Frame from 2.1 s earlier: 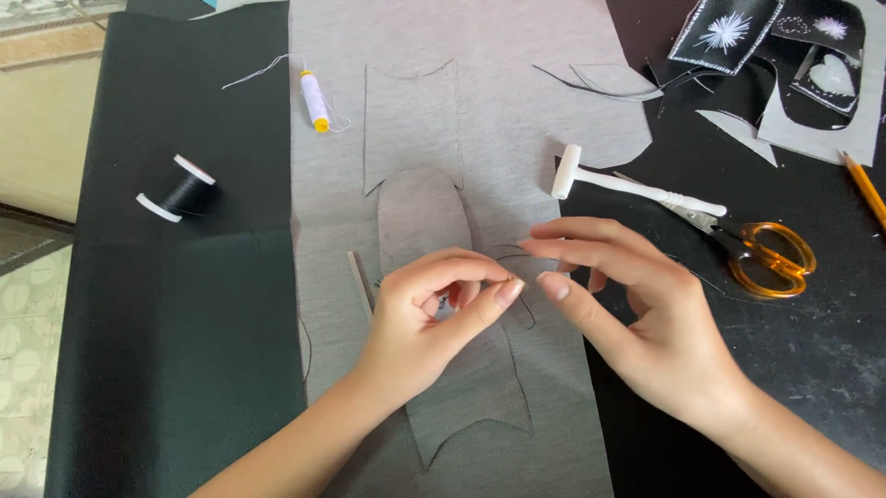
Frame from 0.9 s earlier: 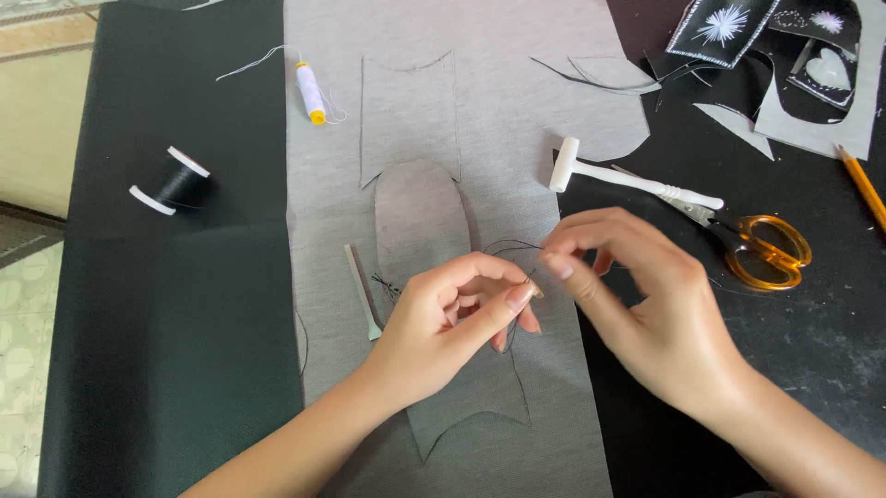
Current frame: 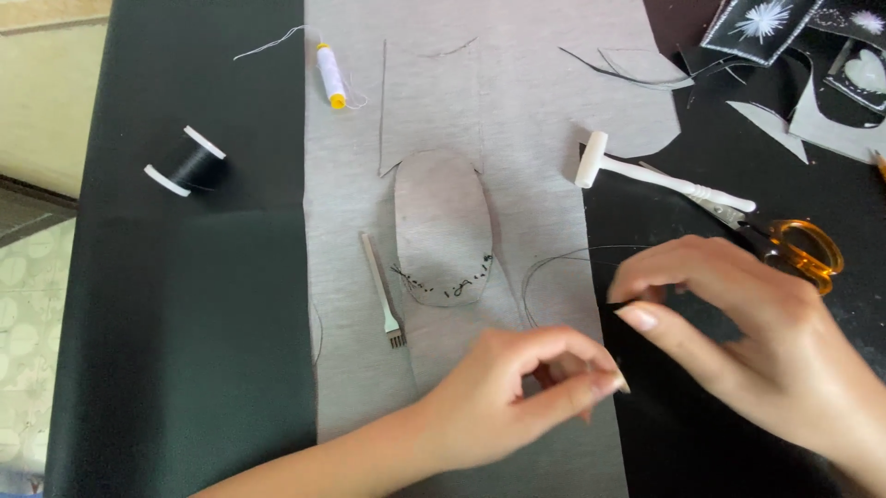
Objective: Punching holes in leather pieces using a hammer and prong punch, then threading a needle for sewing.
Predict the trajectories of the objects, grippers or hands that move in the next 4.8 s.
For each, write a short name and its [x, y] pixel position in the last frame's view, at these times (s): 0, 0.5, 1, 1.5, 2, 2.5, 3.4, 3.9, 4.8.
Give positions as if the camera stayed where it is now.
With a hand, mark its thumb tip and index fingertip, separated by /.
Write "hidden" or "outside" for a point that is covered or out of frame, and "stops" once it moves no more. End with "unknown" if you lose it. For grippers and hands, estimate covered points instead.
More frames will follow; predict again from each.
black thread strand: [543, 268] [549, 267] [556, 269] [563, 266] [585, 294] [588, 312] [583, 303] [582, 285] [566, 284]
left hand: [611, 387]/[618, 382] [589, 359]/[598, 360] [586, 348]/[599, 351] [582, 333]/[595, 340] [566, 314]/[577, 318] [563, 323]/[577, 318] [557, 312]/[570, 303] [556, 303]/[562, 302] [555, 303]/[568, 289]
right hand: [633, 319]/[622, 299] [610, 358]/[611, 358] [633, 358]/[625, 341] [634, 331]/[620, 319] [627, 307]/[619, 279] [605, 299]/[611, 341] [601, 295]/[598, 327] [615, 286]/[603, 286] [585, 294]/[578, 285]

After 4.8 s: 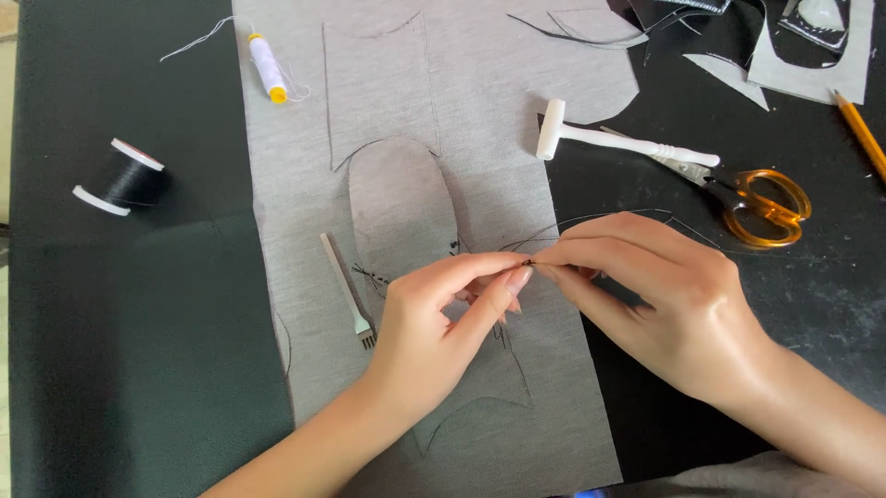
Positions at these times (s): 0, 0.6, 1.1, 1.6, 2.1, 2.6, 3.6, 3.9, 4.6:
left hand: [521, 282]/[533, 266] [518, 283]/[532, 269] [516, 282]/[522, 284] [514, 286]/[521, 287] [511, 282]/[526, 280] [510, 272]/[523, 268] [504, 269]/[516, 272] [512, 276]/[525, 272] [503, 265]/[526, 262]
right hand: [549, 269]/[541, 261] [562, 273]/[544, 259] [553, 289]/[538, 266] [550, 277]/[541, 266] [552, 270]/[545, 265] [555, 268]/[541, 250] [548, 267]/[544, 201] [551, 261]/[544, 242] [554, 269]/[540, 228]

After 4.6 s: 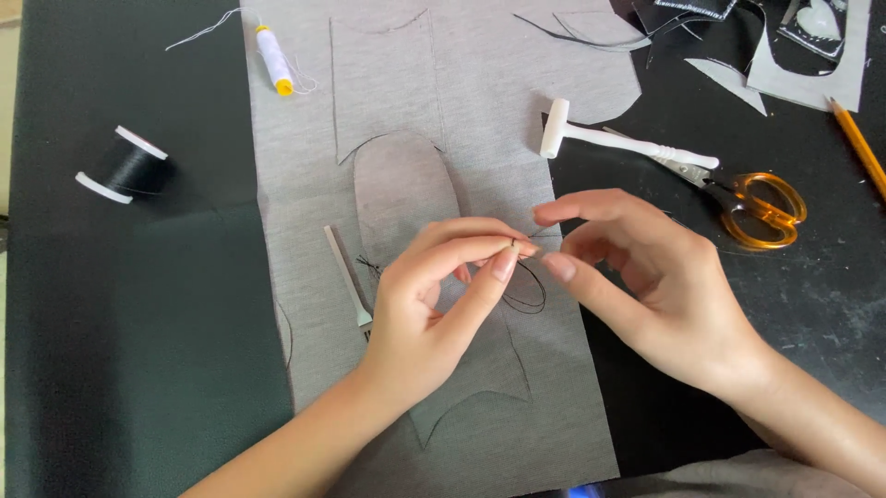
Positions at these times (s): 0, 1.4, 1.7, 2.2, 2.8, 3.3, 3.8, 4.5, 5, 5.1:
black thread strand: [527, 263] [542, 275] [535, 277] [537, 298] [542, 251] [532, 277] [545, 254] [552, 251] [535, 252] [534, 251]
left hand: [508, 259]/[530, 256] [509, 420]/[542, 259] [518, 424]/[546, 272] [524, 402]/[552, 278] [515, 267]/[529, 255] [512, 263]/[528, 254] [525, 278]/[538, 270] [524, 273]/[534, 263] stops
right hand: [557, 265]/[544, 225] [525, 314]/[543, 253] [531, 301]/[538, 264] [551, 275]/[532, 257] [572, 253]/[558, 248] [564, 262]/[561, 207] [576, 250]/[572, 241] [593, 231]/[588, 241] [552, 266]/[549, 257] [552, 265]/[549, 256]

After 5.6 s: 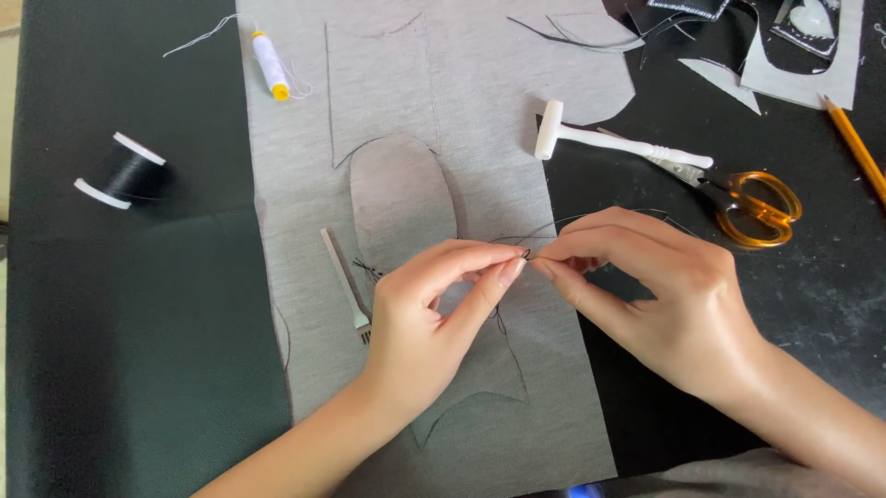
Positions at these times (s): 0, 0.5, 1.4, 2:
right hand: [546, 269]/[541, 260] [552, 261]/[550, 252] [549, 261]/[538, 252] [544, 277]/[526, 229]

